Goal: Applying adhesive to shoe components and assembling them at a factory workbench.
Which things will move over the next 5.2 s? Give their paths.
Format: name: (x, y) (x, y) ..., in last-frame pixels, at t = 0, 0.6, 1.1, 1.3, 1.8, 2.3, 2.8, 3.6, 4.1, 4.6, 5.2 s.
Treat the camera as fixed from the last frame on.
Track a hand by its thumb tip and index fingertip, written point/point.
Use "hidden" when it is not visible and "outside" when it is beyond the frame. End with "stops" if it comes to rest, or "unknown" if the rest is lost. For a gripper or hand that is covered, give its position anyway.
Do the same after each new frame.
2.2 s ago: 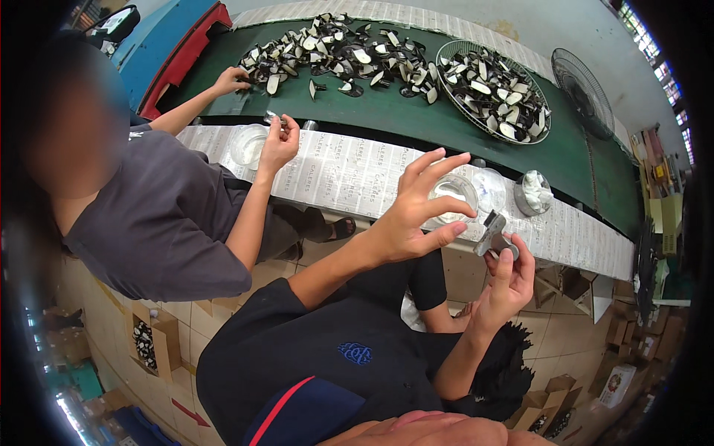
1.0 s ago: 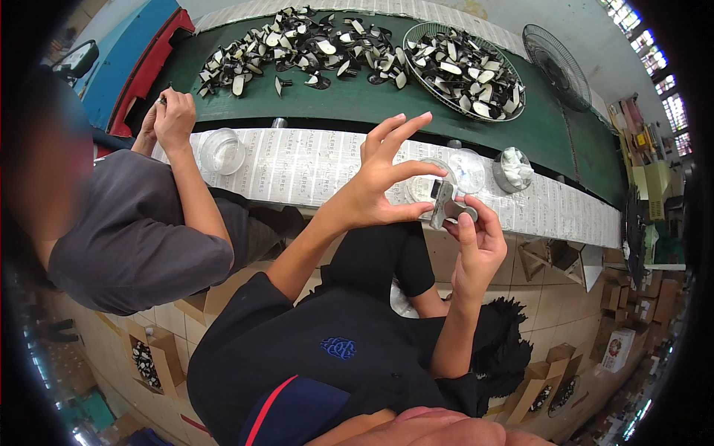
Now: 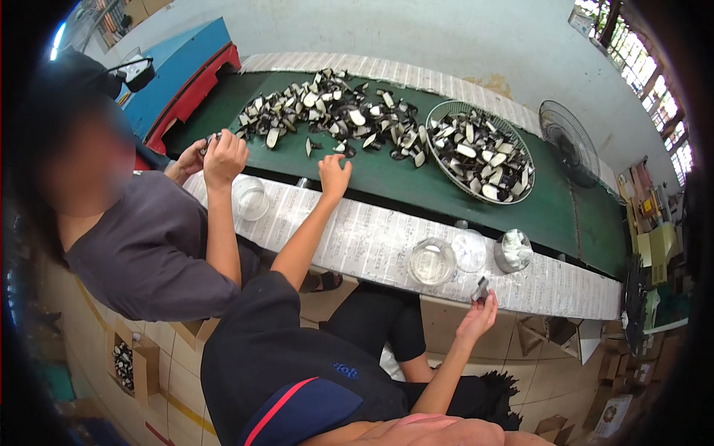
small metal clip tool: (481, 291) (481, 266) (481, 265) (481, 263) (478, 260) (471, 260) (470, 262) (493, 285) (451, 318) (444, 329) (442, 328)
black and white molded piece: (345, 152) (354, 195) (374, 231) (367, 240) (391, 287) (472, 379) (429, 277) (389, 232) (443, 280) (456, 301) (452, 304)
left hand: (349, 164)/(342, 158) (356, 194)/(352, 189) (386, 226)/(390, 228) (382, 225)/(388, 230) (395, 259)/(406, 226) (442, 350)/(459, 327) (394, 273)/(399, 257) (371, 238)/(378, 228) (410, 296)/(417, 284) (425, 320)/(434, 308) (427, 321)/(436, 311)
right hand: (492, 297)/(491, 289) (491, 273)/(488, 265) (491, 271)/(487, 261) (491, 270)/(488, 260) (488, 267)/(485, 258) (482, 267)/(480, 258) (481, 268)/(480, 260) (494, 287)/(489, 280) (449, 333)/(462, 322) (440, 343)/(449, 330) (437, 341)/(446, 330)

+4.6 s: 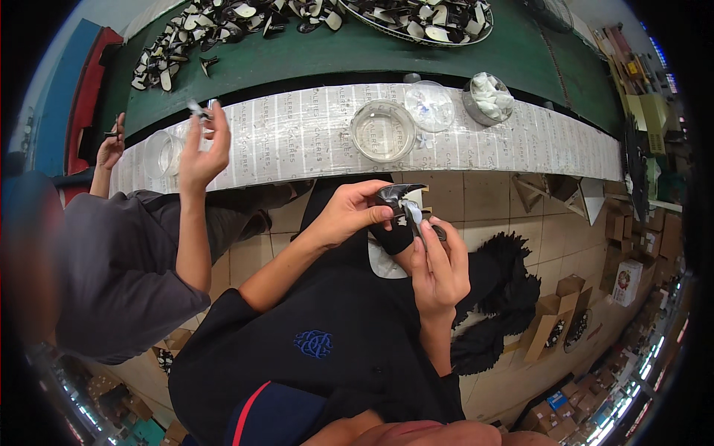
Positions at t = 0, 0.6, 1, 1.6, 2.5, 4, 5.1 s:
small metal clip tool: (418, 221) (416, 220) (421, 234) (422, 218) (417, 228) (436, 229) (437, 229)
black and white molded piece: (399, 200) (401, 199) (399, 198) (400, 206) (402, 208) (415, 236) (402, 262)
left hand: (392, 212)/(401, 192) (395, 212)/(405, 195) (391, 209)/(399, 194) (399, 219)/(409, 204) (397, 210)/(405, 205) (392, 223)/(415, 220) (383, 268)/(409, 251)
right hand: (419, 239)/(425, 223) (414, 238)/(421, 222) (420, 252)/(428, 236) (424, 236)/(427, 219) (421, 239)/(431, 222) (445, 228)/(447, 226) (443, 229)/(449, 228)

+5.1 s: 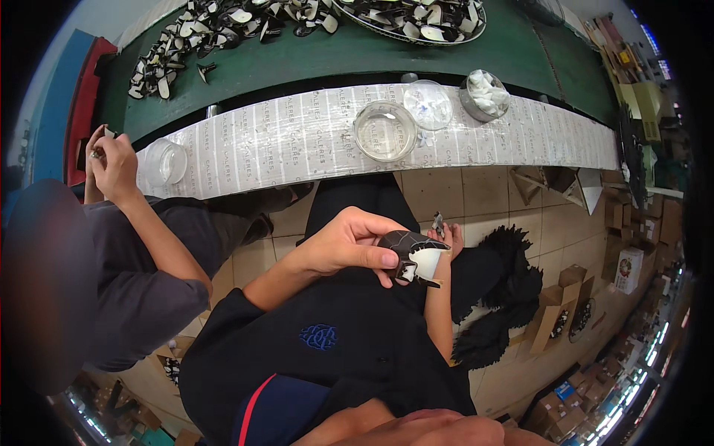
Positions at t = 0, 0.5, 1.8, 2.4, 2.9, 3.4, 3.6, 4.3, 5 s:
small metal clip tool: (438, 225) (438, 224) (438, 221) (435, 220) (437, 220) (438, 219) (437, 219) (437, 219) (443, 141)
black and white molded piece: (412, 258) (400, 233) (357, 176) (332, 177) (336, 179) (329, 179) (330, 179) (335, 180) (320, 157)
left hand: (395, 264)/(418, 247) (374, 250)/(401, 227) (348, 178)/(363, 178) (265, 135)/(274, 130) (278, 138)/(286, 132) (260, 134)/(267, 132) (252, 134)/(257, 132) (286, 135)/(295, 137) (301, 160)/(321, 149)
right hand: (445, 225)/(450, 224) (445, 225)/(453, 221) (448, 221)/(447, 218) (447, 219)/(445, 216) (447, 218)/(444, 215) (449, 219)/(446, 215) (449, 219)/(445, 215) (448, 218)/(445, 214) (456, 146)/(455, 139)

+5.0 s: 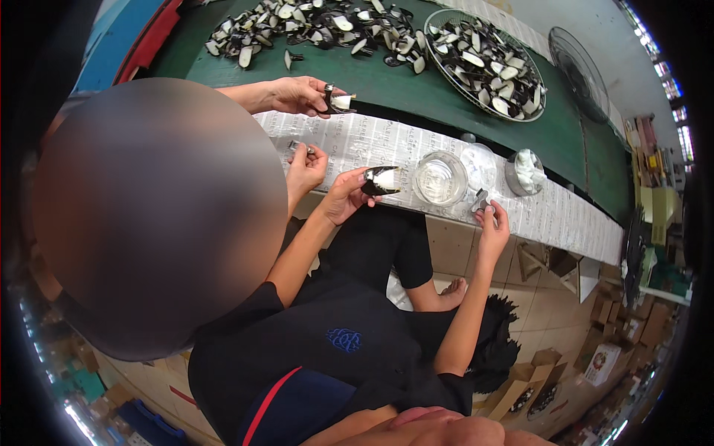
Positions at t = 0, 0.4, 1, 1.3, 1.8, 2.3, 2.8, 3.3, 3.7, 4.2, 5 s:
black and white molded piece: (380, 181) (404, 176) (413, 185) (415, 186) (414, 189) (411, 189) (411, 191) (414, 190) (412, 187) (415, 184) (426, 199)
left hand: (365, 177)/(381, 174) (383, 167)/(401, 171) (391, 177)/(410, 181) (393, 178)/(410, 184) (395, 183)/(411, 183) (392, 182)/(409, 183) (395, 186)/(409, 185) (399, 185)/(413, 185) (405, 182)/(408, 183) (400, 180)/(409, 179) (407, 188)/(422, 191)
right hand: (490, 209)/(490, 203) (462, 226)/(464, 199) (426, 239)/(421, 204) (430, 236)/(422, 206) (440, 236)/(432, 209) (438, 239)/(429, 212) (439, 236)/(436, 207) (452, 237)/(444, 212) (486, 238)/(481, 236) (479, 271)/(470, 279) (456, 291)/(456, 294)

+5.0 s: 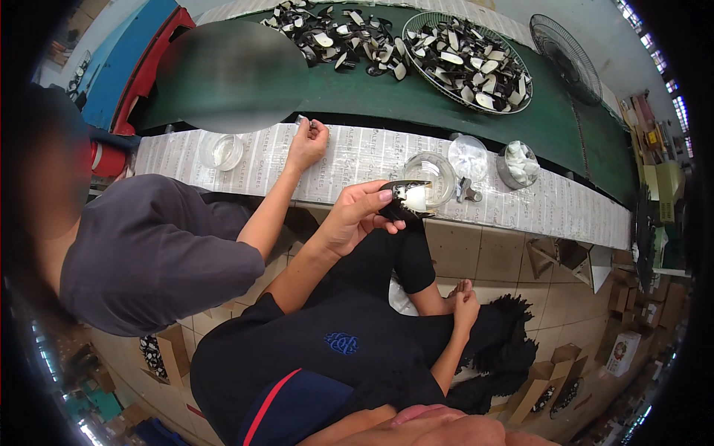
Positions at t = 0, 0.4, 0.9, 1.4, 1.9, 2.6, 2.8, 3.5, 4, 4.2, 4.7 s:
black and white molded piece: (407, 200) (410, 212) (406, 215) (403, 215) (403, 213) (399, 204) (388, 189) (368, 162) stops
left hand: (385, 190)/(404, 192) (387, 198)/(407, 204) (385, 202)/(405, 206) (381, 205)/(403, 207) (383, 198)/(404, 207) (380, 193)/(397, 202) (375, 182)/(389, 185) (369, 162)/(375, 159) (372, 161)/(375, 155) stops
right hand: (462, 293)/(462, 296) (442, 290)/(445, 289) (432, 287)/(441, 291) (424, 298)/(441, 295) (426, 295)/(442, 296) (422, 304)/(446, 292) (419, 307)/(442, 294) (422, 306)/(444, 296) (428, 305)/(450, 292) stops

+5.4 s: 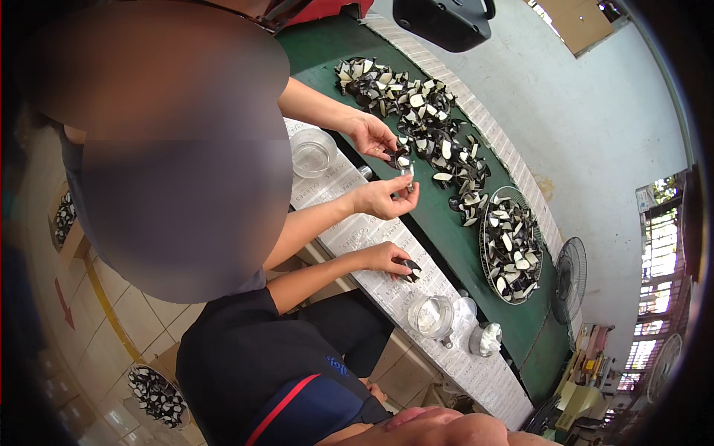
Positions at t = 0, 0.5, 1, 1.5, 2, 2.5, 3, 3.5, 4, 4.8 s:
black and white molded piece: (407, 270) (407, 269) (406, 270) (405, 268) (404, 266) (404, 265) (405, 266) (403, 265) (401, 264) (458, 210)
left hand: (408, 274)/(410, 272) (408, 273)/(408, 273) (408, 272)/(408, 272) (406, 270)/(408, 268) (405, 267)/(406, 265) (405, 266)/(407, 264) (406, 266)/(407, 264) (404, 265)/(408, 262) (402, 262)/(404, 261) (458, 211)/(454, 203)
right hand: (351, 386)/(364, 391) (355, 382)/(364, 390) (350, 386)/(365, 395) (349, 384)/(363, 389) (349, 382)/(359, 389) (347, 382)/(362, 390) (346, 383)/(366, 386) (345, 382)/(363, 386) (344, 382)/(358, 388) (342, 375)/(359, 377)

